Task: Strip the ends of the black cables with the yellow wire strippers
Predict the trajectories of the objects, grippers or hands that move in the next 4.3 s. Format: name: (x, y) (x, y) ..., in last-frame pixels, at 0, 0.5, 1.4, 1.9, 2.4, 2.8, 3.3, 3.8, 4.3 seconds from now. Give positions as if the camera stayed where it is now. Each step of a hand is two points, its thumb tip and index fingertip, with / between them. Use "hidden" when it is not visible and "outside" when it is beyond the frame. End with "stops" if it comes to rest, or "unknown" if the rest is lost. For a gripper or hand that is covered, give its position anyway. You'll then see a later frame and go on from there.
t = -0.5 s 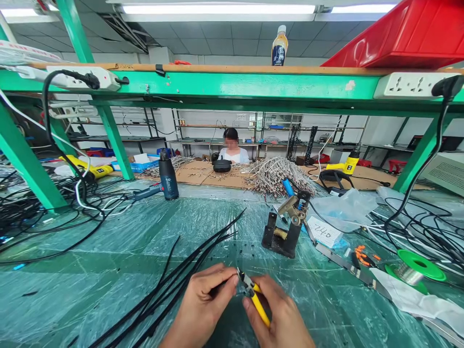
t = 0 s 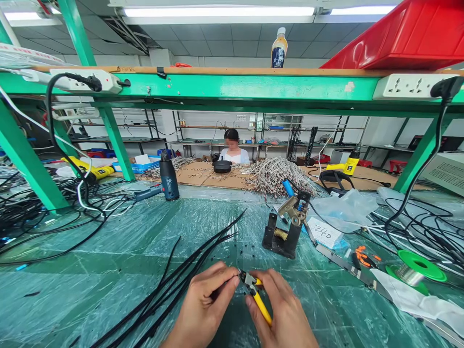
yellow-handled wire strippers: (257, 294) (256, 296) (255, 299) (257, 295) (257, 293) (257, 294) (255, 296) (267, 285) (257, 291)
black cable: (220, 289) (218, 290) (223, 296) (231, 270) (232, 274) (232, 274) (216, 282) (230, 271) (217, 282)
left hand: (239, 281)/(244, 293) (239, 280)/(240, 301) (236, 286)/(246, 279) (233, 270)/(234, 288) (236, 273)/(238, 290) (234, 272)/(237, 291) (235, 273)/(240, 285) (234, 272)/(240, 276) (238, 274)/(245, 277)
right hand: (252, 299)/(250, 279) (252, 299)/(249, 283) (244, 305)/(244, 301) (252, 300)/(252, 271) (256, 296)/(255, 263) (254, 297)/(255, 262) (245, 306)/(241, 291) (256, 289)/(253, 275) (256, 296)/(256, 266)

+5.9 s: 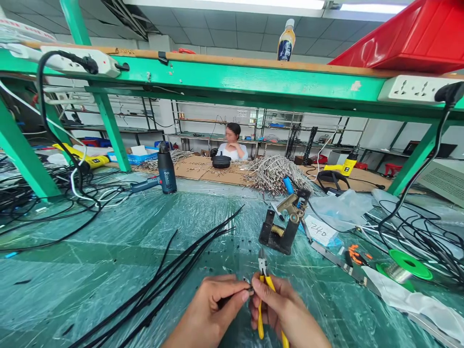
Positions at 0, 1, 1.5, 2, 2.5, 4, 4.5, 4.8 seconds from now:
yellow-handled wire strippers: (265, 287) (255, 287) (254, 288) (255, 289) (251, 293) hidden (267, 281) (267, 279)
black cable: (228, 298) (215, 285) (217, 283) (218, 286) (218, 283) (213, 270) (215, 278) (226, 292)
left hand: (253, 293)/(260, 323) (239, 274)/(237, 296) (239, 272)/(231, 302) (241, 275)/(241, 298) (237, 274)/(243, 275) (236, 261)/(246, 265) (235, 267)/(244, 272) (239, 281)/(247, 292)
right hand: (253, 281)/(250, 293) (254, 290)/(253, 262) (250, 291)/(252, 262) (256, 291)/(253, 264) (240, 299)/(235, 309) unknown

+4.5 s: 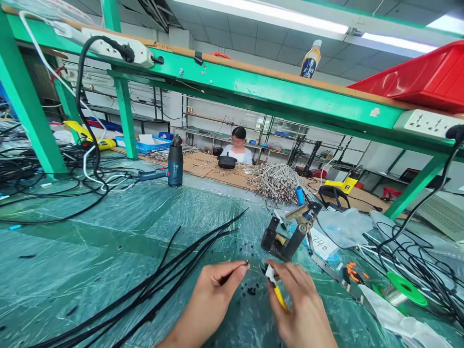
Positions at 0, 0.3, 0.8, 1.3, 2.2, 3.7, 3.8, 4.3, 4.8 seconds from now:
yellow-handled wire strippers: (276, 286) (277, 284) (280, 295) (266, 298) stops
black cable: (228, 276) (236, 291) (239, 296) (250, 272) (234, 293) (235, 292) (235, 292) (236, 294) (232, 294)
left hand: (248, 269)/(255, 274) (251, 283)/(256, 294) (262, 293)/(269, 315) (254, 276)/(257, 287) (250, 287)/(258, 277) (258, 285)/(265, 283) (259, 285)/(265, 288) (258, 287)/(266, 281) (253, 286)/(257, 277)
right hand: (275, 286)/(267, 263) (262, 284)/(260, 278) (264, 284)/(265, 301) (263, 294)/(260, 291) (262, 294)/(259, 288) (262, 294)/(258, 283) (263, 293)/(258, 283) (265, 294)/(259, 284) (256, 296)/(256, 304)

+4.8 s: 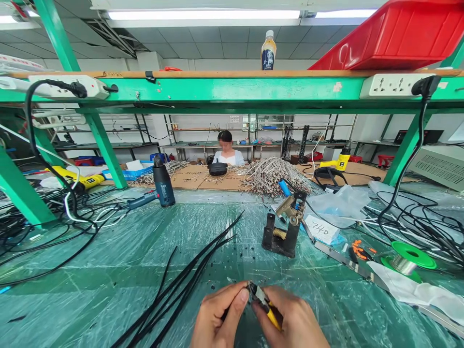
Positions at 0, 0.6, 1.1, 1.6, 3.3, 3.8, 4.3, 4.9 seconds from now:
yellow-handled wire strippers: (267, 305) (267, 307) (270, 298) (276, 296) hidden (265, 302) (260, 299) (269, 283)
black cable: (227, 310) (227, 309) (228, 303) (249, 295) (226, 308) hidden hidden hidden
black cable: (165, 274) (165, 274) (165, 274) (165, 274) (165, 274) (165, 274) (168, 266) (224, 274)
left hand: (248, 296)/(253, 285) (251, 296)/(258, 303) (247, 291)/(254, 293) (250, 293)/(253, 321) (247, 289)/(251, 324) unknown
right hand: (257, 304)/(259, 313) (253, 316)/(266, 329) (256, 303)/(263, 317) (257, 299)/(253, 302) unknown

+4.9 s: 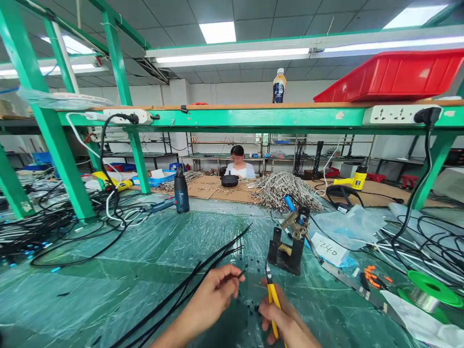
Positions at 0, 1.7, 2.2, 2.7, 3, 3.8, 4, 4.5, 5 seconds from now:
yellow-handled wire strippers: (272, 293) hidden hidden (257, 309) stops
black cable: (231, 277) (226, 300) (226, 303) (226, 302) (225, 303) (224, 301) (224, 302) (224, 301) (223, 294)
left hand: (245, 277)/(247, 285) (243, 287)/(241, 309) (242, 289)/(239, 312) (241, 291)/(240, 313) (240, 288)/(236, 311) (242, 290)/(236, 315) (242, 292)/(234, 317) (241, 294)/(231, 325) (239, 284)/(232, 312)

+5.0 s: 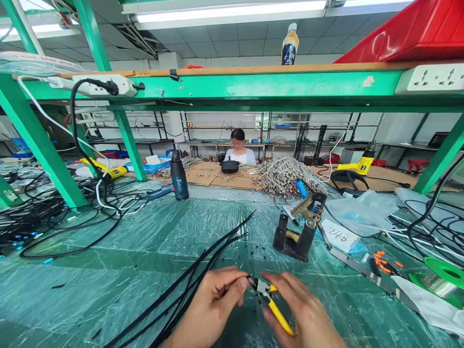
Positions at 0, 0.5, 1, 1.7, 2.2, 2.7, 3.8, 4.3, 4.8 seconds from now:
black cable: (229, 287) (229, 290) (231, 294) (227, 291) (242, 280) (229, 289) (229, 292) (228, 286) (227, 290)
left hand: (249, 279)/(242, 310) (246, 281)/(256, 279) (244, 283)/(256, 274) (247, 281)/(242, 307) (243, 276)/(247, 296) (249, 279)/(256, 278) (252, 282)/(256, 294) (249, 277)/(252, 299) (248, 279)/(249, 308)
right hand: (272, 311)/(261, 278) (263, 322)/(255, 296) (259, 324)/(256, 305) (265, 325)/(258, 303) (268, 319)/(257, 295) (270, 305)/(265, 274) (270, 318)/(263, 277) unknown

